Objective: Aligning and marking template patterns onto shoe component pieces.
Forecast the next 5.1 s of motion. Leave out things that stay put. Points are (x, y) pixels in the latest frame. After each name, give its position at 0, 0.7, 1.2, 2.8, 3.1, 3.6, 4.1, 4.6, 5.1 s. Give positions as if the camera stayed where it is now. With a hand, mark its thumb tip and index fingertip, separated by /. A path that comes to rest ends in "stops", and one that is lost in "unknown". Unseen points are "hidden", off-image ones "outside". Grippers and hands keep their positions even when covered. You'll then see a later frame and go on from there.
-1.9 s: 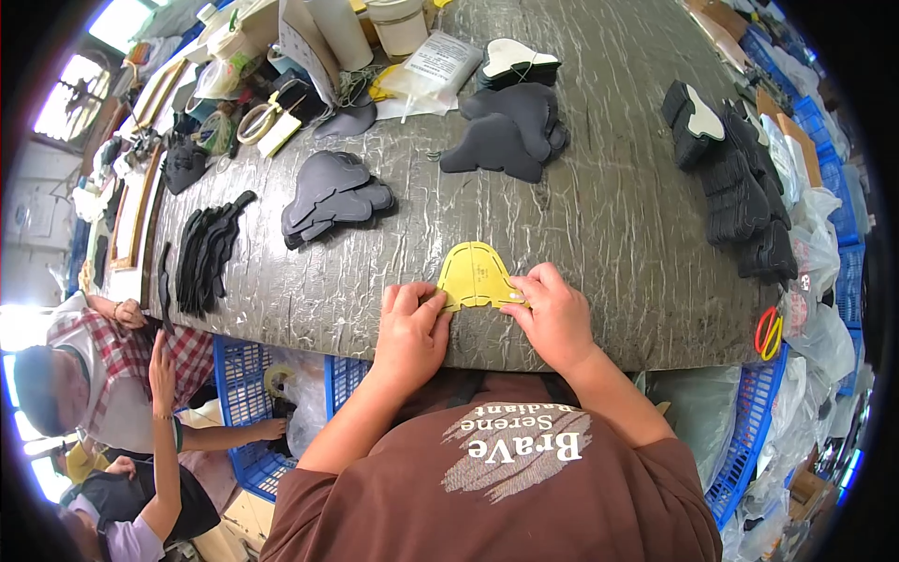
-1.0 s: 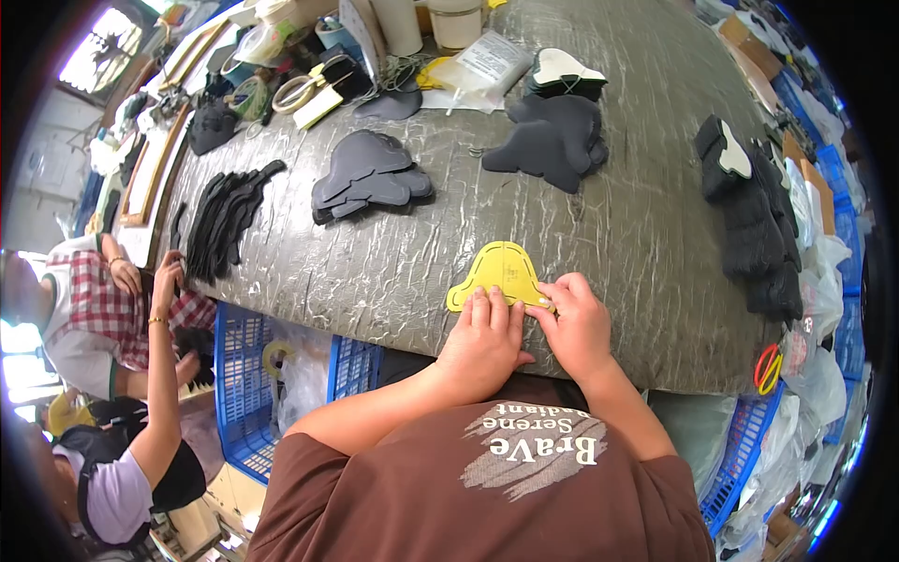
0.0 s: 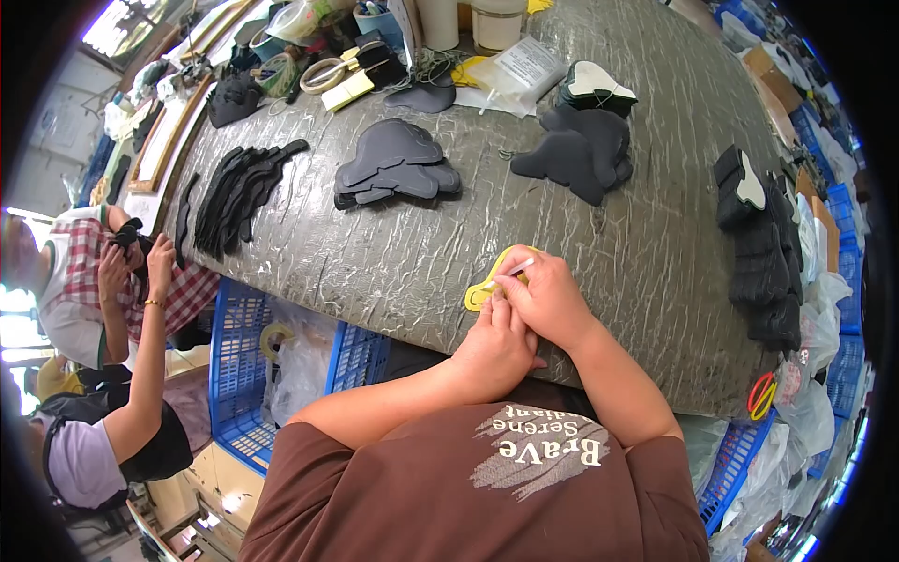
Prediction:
yellow pattern template: (494, 278) (510, 280) (514, 280) hidden (517, 279) (523, 277) (522, 276) (528, 273) (518, 280)
white marking pen: (514, 270) (531, 248) (544, 236) (583, 300) (594, 316) (586, 326) (523, 310) (497, 302) (543, 291)
right hand: (501, 278)/(506, 275) (517, 255)/(522, 252) (528, 239)/(536, 241) (568, 296)/(574, 296) (581, 314)/(586, 314) (572, 323)/(581, 324) (507, 312)/(515, 310) (486, 301)/(494, 302) (525, 296)/(531, 296)

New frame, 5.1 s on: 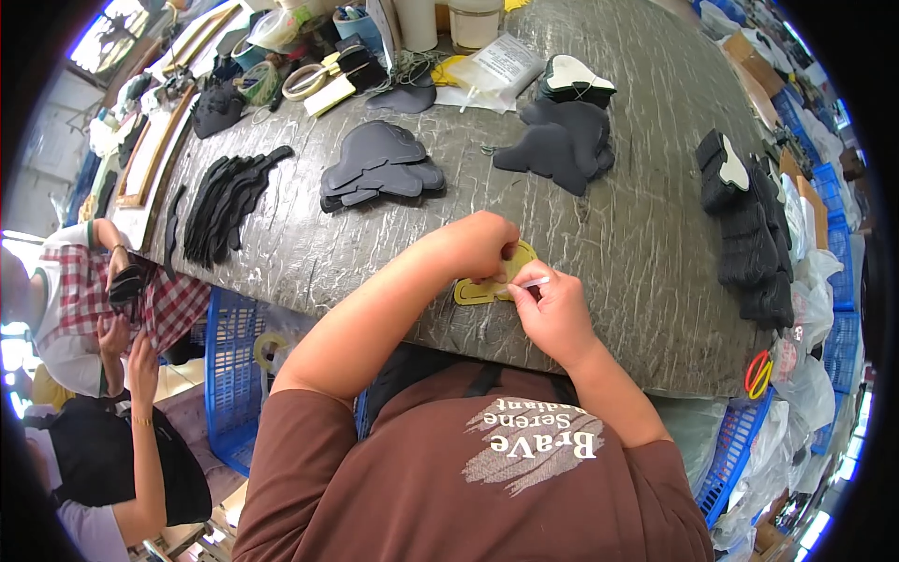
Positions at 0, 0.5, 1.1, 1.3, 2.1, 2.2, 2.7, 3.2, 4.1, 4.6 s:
yellow pattern template: (506, 274) (506, 275) (508, 276) (510, 276) (419, 182) (378, 155) (368, 184) (512, 264) (517, 250) (513, 213)
white marking pen: (531, 282) (547, 282) (559, 294) (571, 299) (566, 172) (566, 167) (570, 174) hidden hidden (566, 306)
dark gray bell-shaped shoe piece: hidden hidden hidden hidden (421, 202) (392, 173) (385, 149) stops
dark gray bell-shaped shoe piece: (545, 155) (545, 155) (545, 155) (545, 155) (538, 157) (535, 154) (544, 158) (540, 204) (566, 199) (529, 294)
left hand: (497, 278)/(499, 262) (493, 278)/(498, 260) (493, 278)/(497, 260) (493, 278)/(496, 260) (396, 168)/(394, 146) (353, 134)/(348, 126) (324, 179)/(323, 177) (505, 236)/(494, 209) (509, 222)/(503, 194) (490, 191)/(491, 186)
right hand: (513, 289)/(519, 288) (525, 289)/(534, 287) (541, 295)/(551, 297) (552, 302)/(560, 302) (555, 195)/(570, 178) (553, 192)/(568, 175) (562, 194)/(574, 183) (565, 235)/(578, 215) (598, 217)/(593, 227) (552, 312)/(565, 282)

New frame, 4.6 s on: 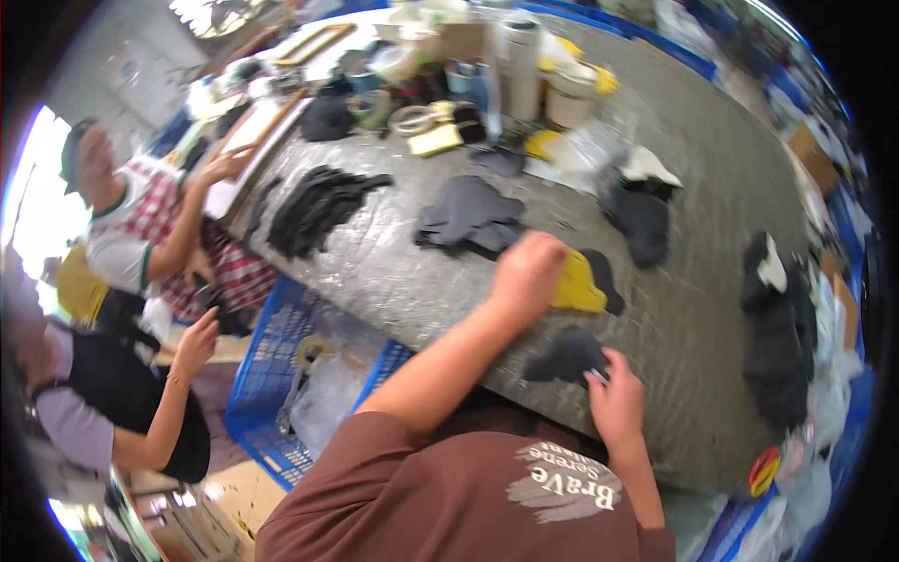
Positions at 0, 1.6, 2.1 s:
yellow pattern template: (572, 282) (563, 344) (564, 343)
left hand: (556, 260)/(558, 255) (527, 365)/(533, 351) (527, 366)/(534, 350)

